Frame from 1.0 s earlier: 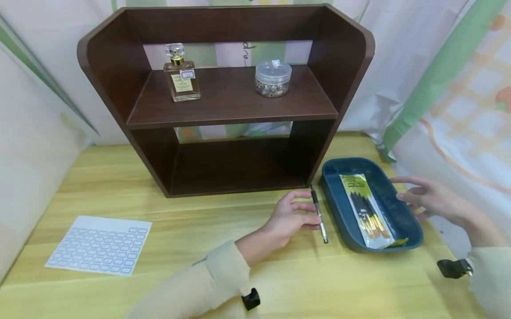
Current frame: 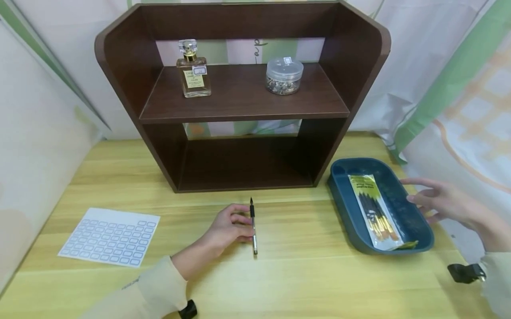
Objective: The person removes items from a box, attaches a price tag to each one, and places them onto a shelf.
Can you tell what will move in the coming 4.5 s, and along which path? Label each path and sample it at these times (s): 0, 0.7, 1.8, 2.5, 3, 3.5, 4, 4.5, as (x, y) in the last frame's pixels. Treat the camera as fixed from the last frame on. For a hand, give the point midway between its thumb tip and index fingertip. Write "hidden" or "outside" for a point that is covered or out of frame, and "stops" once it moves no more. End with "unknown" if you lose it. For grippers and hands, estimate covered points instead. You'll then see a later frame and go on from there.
sheet of price labels: (110, 237) (110, 237) (110, 237) (110, 237) (110, 237) (109, 238) (112, 239) (118, 245)
left hand: (264, 221) (256, 222) (243, 219) (127, 206) (93, 216) (98, 223) (99, 223) (109, 220)
right hand: (413, 188) (413, 188) (411, 184) (328, 170) (268, 179) (232, 189) (211, 196) (197, 201)

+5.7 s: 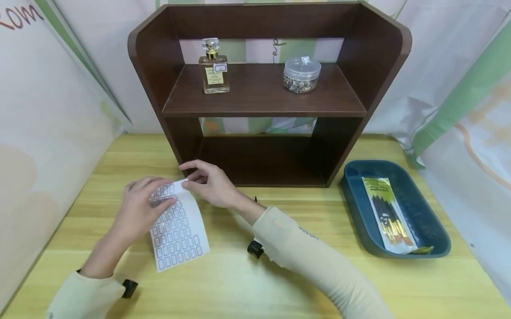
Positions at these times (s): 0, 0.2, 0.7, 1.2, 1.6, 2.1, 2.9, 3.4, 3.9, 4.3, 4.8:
sheet of price labels: (176, 226) (178, 222) (169, 206) (173, 210) (173, 211) (171, 212) (172, 212) (163, 218) (124, 220) (112, 226) (109, 229)
small price tag sticker: hidden hidden hidden hidden hidden hidden (186, 198) (191, 200) (224, 201) (244, 208) (256, 217)
left hand: (185, 191) (183, 188) (161, 179) (187, 200) (189, 209) (186, 209) (186, 211) (176, 214) (153, 214) (145, 218) (152, 217)
right hand: (192, 177) (192, 180) (200, 198) (199, 193) (197, 194) (194, 197) (194, 199) (203, 198) (235, 199) (255, 207) (268, 215)

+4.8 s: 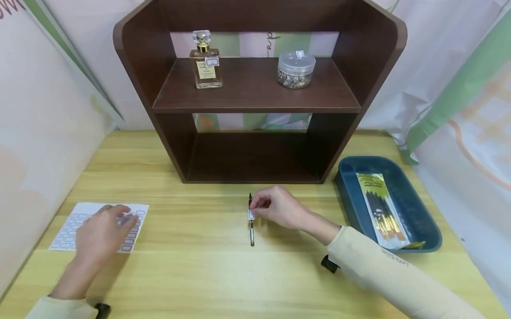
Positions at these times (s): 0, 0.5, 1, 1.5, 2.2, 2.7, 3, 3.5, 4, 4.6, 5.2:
left hand: (145, 215) (208, 203) (252, 201) (260, 204) stops
right hand: (262, 212) (265, 217) (265, 218) (264, 218) (263, 216) (274, 210) (293, 196) (367, 117) (437, 22) (407, 26) (406, 28)

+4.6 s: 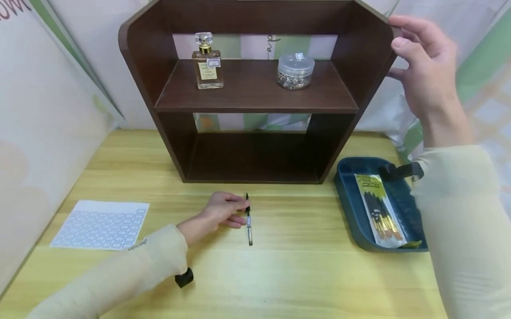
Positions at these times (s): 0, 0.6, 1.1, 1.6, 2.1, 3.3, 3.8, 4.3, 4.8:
black gel pen: (248, 220) (248, 220) (250, 220) (247, 219) (242, 210) (221, 180) (221, 167) (221, 163) (221, 159)
small price tag sticker: (248, 222) (248, 222) (250, 221) (246, 222) (242, 214) (222, 180) (222, 167) (222, 163) (222, 160)
left hand: (259, 202) (260, 204) (261, 206) (261, 205) (254, 194) (233, 161) (232, 149) stops

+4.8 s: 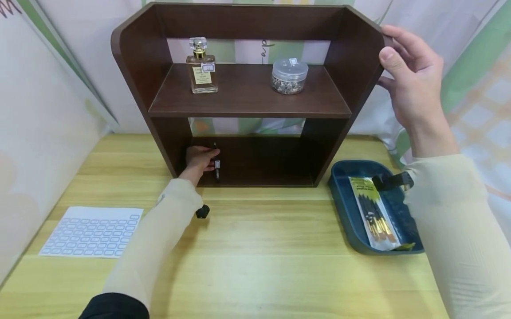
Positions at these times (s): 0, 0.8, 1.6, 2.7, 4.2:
left hand: (227, 150) (229, 153) (229, 149) (257, 166) (373, 185)
right hand: (393, 42) (393, 43) (393, 42) (406, 59) (414, 189)

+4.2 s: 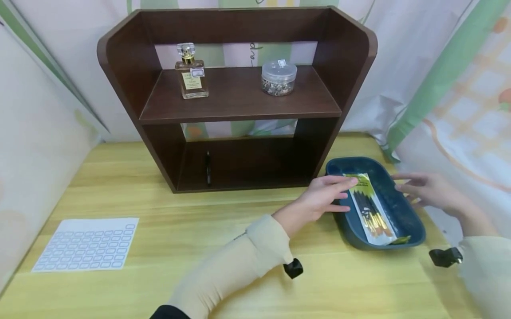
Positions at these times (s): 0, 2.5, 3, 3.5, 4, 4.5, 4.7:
pack of paintbrushes: (370, 209) hidden hidden (377, 204) stops

